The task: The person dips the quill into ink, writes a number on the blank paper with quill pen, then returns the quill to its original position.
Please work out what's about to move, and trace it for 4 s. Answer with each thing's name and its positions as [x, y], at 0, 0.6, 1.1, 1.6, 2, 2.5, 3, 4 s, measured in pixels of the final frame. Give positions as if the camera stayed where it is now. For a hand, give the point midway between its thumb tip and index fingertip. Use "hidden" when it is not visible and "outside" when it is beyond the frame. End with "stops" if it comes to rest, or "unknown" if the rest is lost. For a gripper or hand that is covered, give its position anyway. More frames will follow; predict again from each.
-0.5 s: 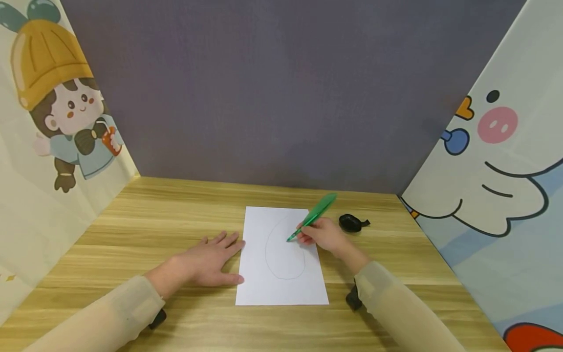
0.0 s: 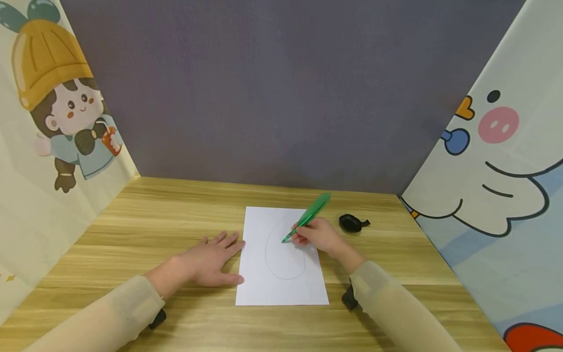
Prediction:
green feather quill pen: [307, 217] [300, 218] [295, 220] [292, 223] [290, 225] [290, 226] [290, 228] [328, 222]
right hand: [297, 232] [290, 234] [286, 236] [283, 241] [281, 243] [281, 245] [281, 247] [318, 237]

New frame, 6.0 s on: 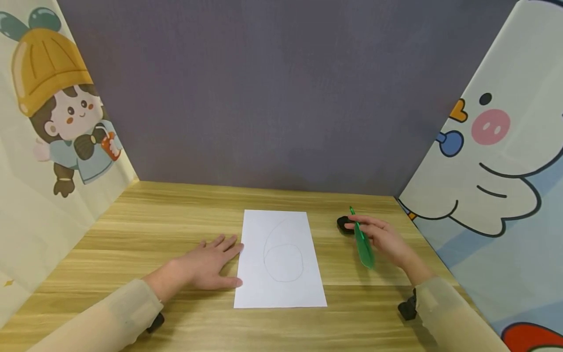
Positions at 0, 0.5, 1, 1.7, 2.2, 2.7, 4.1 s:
green feather quill pen: [362, 240] [369, 241] [377, 242] [374, 248] stops
right hand: [358, 222] [373, 228] [379, 233] [376, 240] stops

